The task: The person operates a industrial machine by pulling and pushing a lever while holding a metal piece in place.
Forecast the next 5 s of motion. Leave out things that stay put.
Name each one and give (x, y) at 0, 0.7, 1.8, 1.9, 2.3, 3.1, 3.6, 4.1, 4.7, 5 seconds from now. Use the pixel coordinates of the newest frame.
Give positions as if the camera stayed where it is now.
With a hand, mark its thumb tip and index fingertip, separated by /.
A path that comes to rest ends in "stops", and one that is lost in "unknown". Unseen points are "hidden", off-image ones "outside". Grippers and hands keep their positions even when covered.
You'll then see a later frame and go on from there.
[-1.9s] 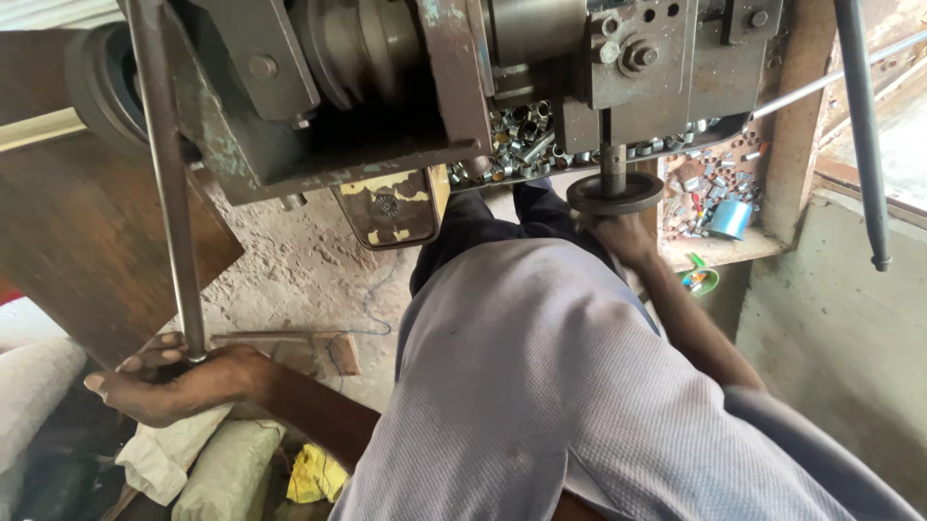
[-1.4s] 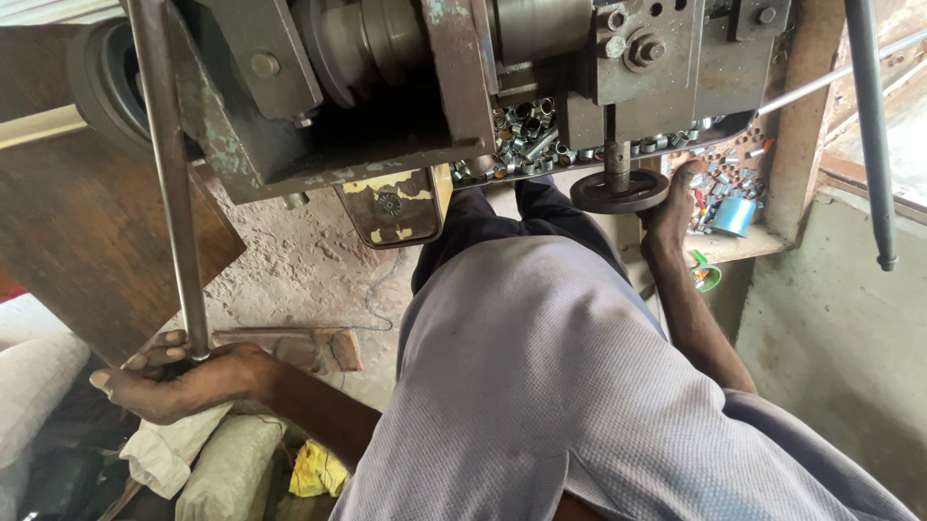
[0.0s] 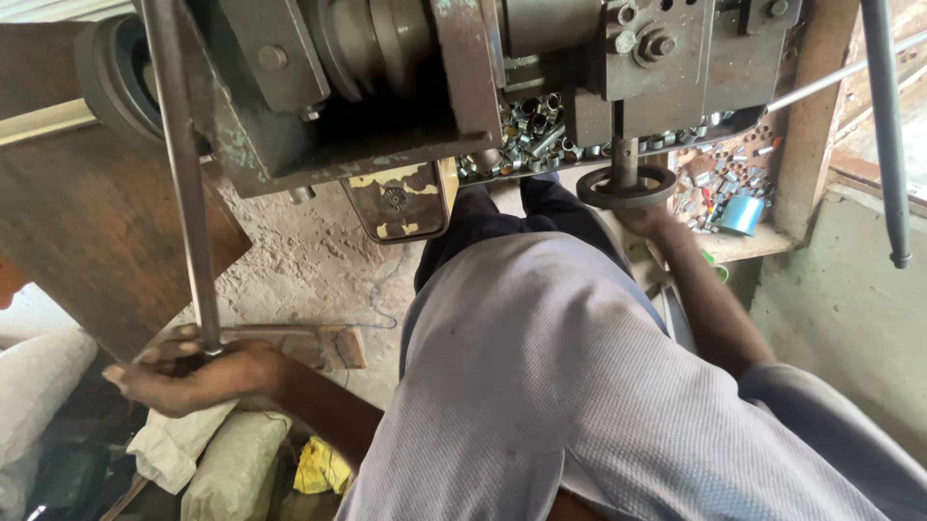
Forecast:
left hand: (126, 383)/(147, 357) (112, 386)/(154, 363) (118, 387)/(156, 364) (117, 386)/(155, 364) (122, 383)/(165, 364) (103, 392)/(152, 368) (112, 392)/(156, 365) (121, 387)/(156, 362) (120, 385)/(162, 364) (112, 385)/(151, 362)
right hand: (597, 194)/(594, 191) (676, 179)/(635, 191) (636, 204)/(625, 204) (636, 221)/(620, 221) (610, 198)/(606, 192) (686, 174)/(640, 178) (699, 168)/(636, 178) (591, 203)/(592, 213) (603, 199)/(601, 198) (632, 214)/(618, 216)

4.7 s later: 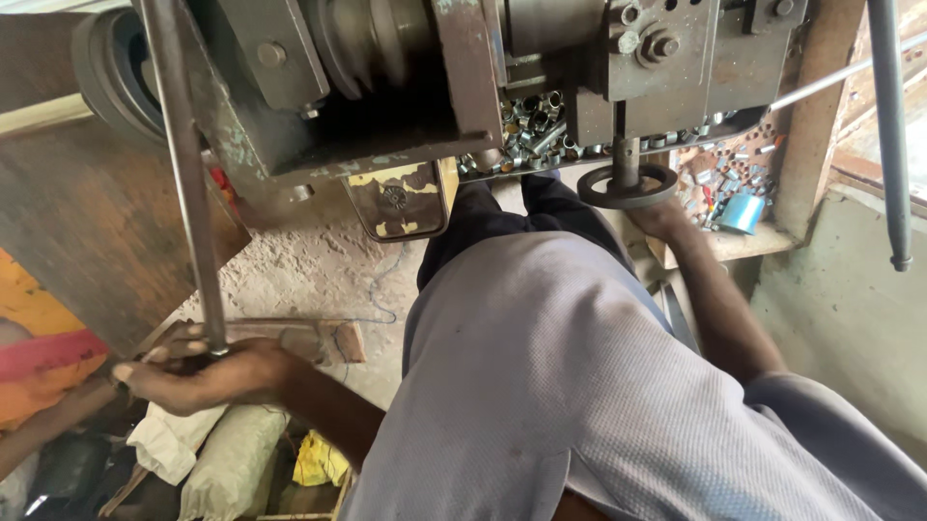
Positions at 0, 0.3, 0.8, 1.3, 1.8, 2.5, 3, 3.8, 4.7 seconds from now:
right hand: (607, 195)/(605, 194) (636, 211)/(622, 212) (707, 173)/(652, 183) (707, 165)/(646, 174) (606, 199)/(598, 202) (582, 209)/(587, 207) (606, 220)/(602, 231) (714, 164)/(648, 177) (607, 194)/(598, 185)

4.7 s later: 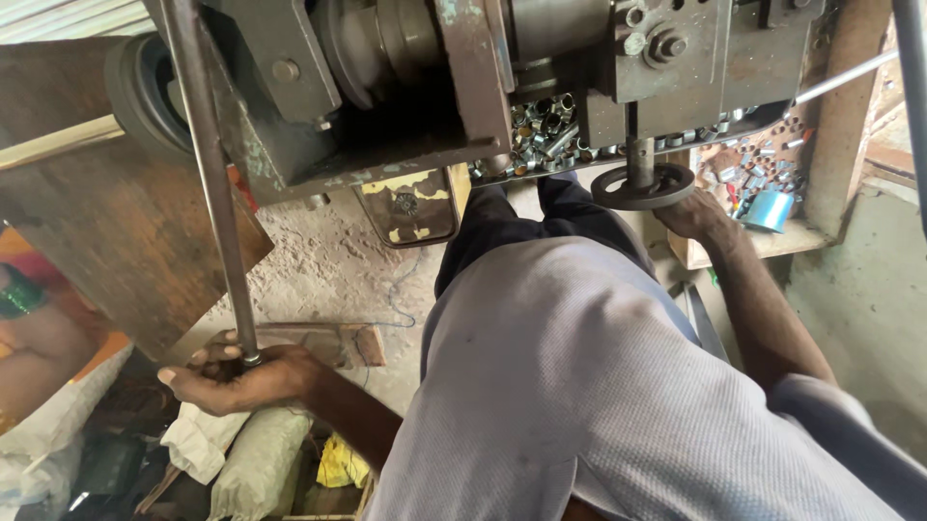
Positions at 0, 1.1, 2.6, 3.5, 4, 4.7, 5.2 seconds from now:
left hand: (160, 378)/(198, 365) (153, 375)/(198, 354) (155, 369)/(197, 353) (157, 370)/(200, 353) (159, 366)/(200, 349) (167, 364)/(196, 344) (155, 373)/(194, 356)
right hand: (630, 194)/(620, 185) (744, 164)/(677, 174) (624, 219)/(616, 224) (747, 161)/(676, 171) (633, 196)/(638, 212) (642, 193)/(626, 182) (639, 194)/(633, 188)

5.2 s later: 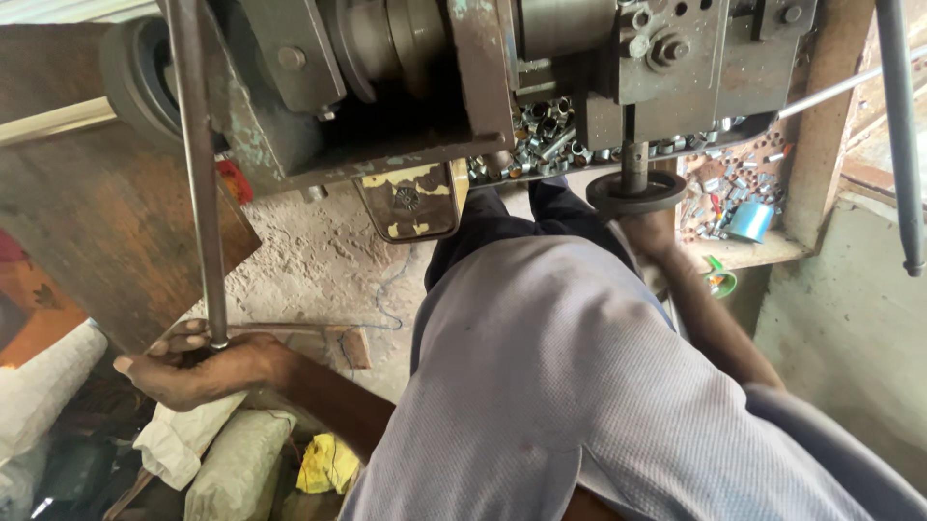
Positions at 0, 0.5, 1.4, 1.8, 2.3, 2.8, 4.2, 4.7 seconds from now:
left hand: (130, 372)/(171, 354) (134, 369)/(177, 350) (134, 367)/(170, 353) (146, 368)/(186, 352) (132, 373)/(172, 356) (132, 373)/(170, 344) (149, 362)/(173, 349) (130, 368)/(178, 355)
right hand: (625, 199)/(619, 194) (725, 170)/(660, 177) (666, 213)/(648, 210) (627, 200)/(614, 193) (624, 207)/(620, 207) (724, 172)/(662, 181) (621, 200)/(614, 189) (619, 206)/(610, 208)

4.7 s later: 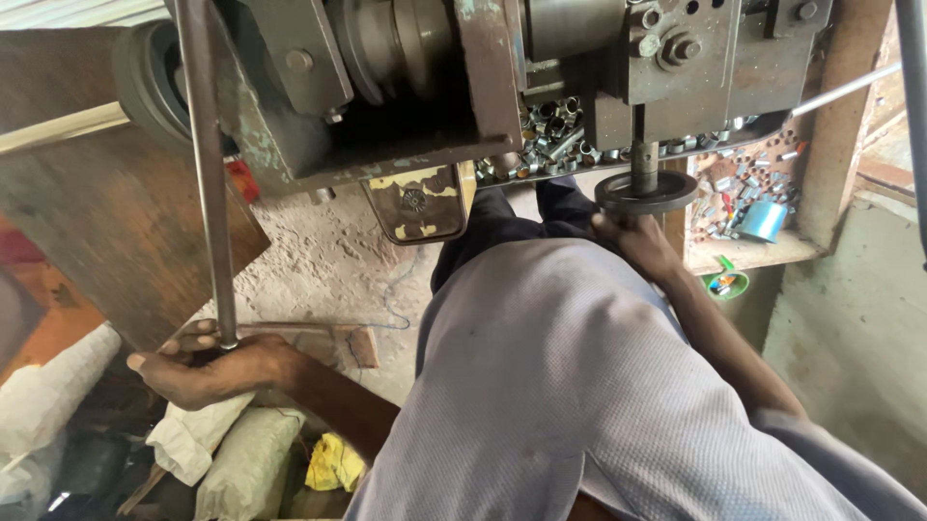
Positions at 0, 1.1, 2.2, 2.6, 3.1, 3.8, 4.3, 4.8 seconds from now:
right hand: (621, 208)/(611, 210) (616, 201)/(608, 210) (636, 203)/(637, 191) (728, 175)/(668, 186) (729, 168)/(661, 182) (623, 218)/(620, 218) (630, 220)/(622, 221) (689, 188)/(654, 193)

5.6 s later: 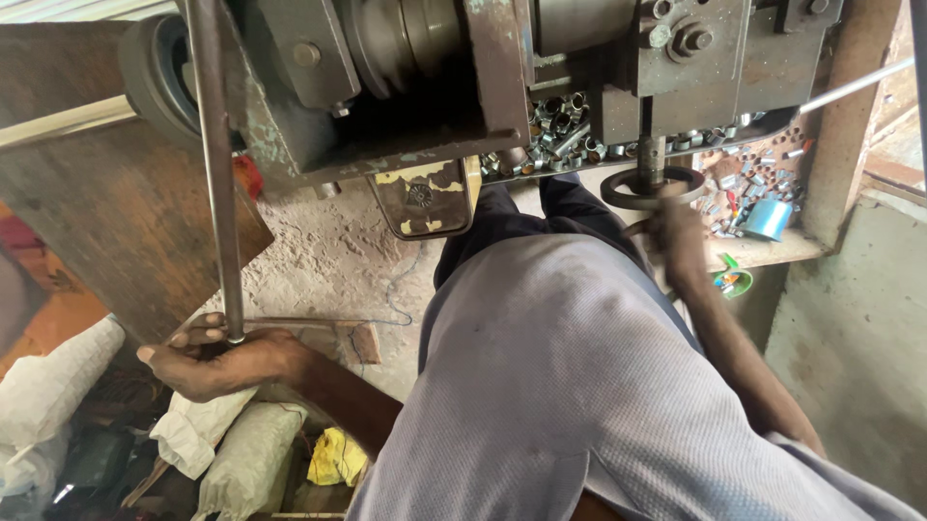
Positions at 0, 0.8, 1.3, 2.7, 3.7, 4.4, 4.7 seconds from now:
right hand: (671, 191)/(642, 199) (631, 193)/(626, 193) (622, 195)/(617, 198) (656, 190)/(645, 192) (636, 200)/(628, 189) (732, 161)/(667, 173) (681, 185)/(655, 198)

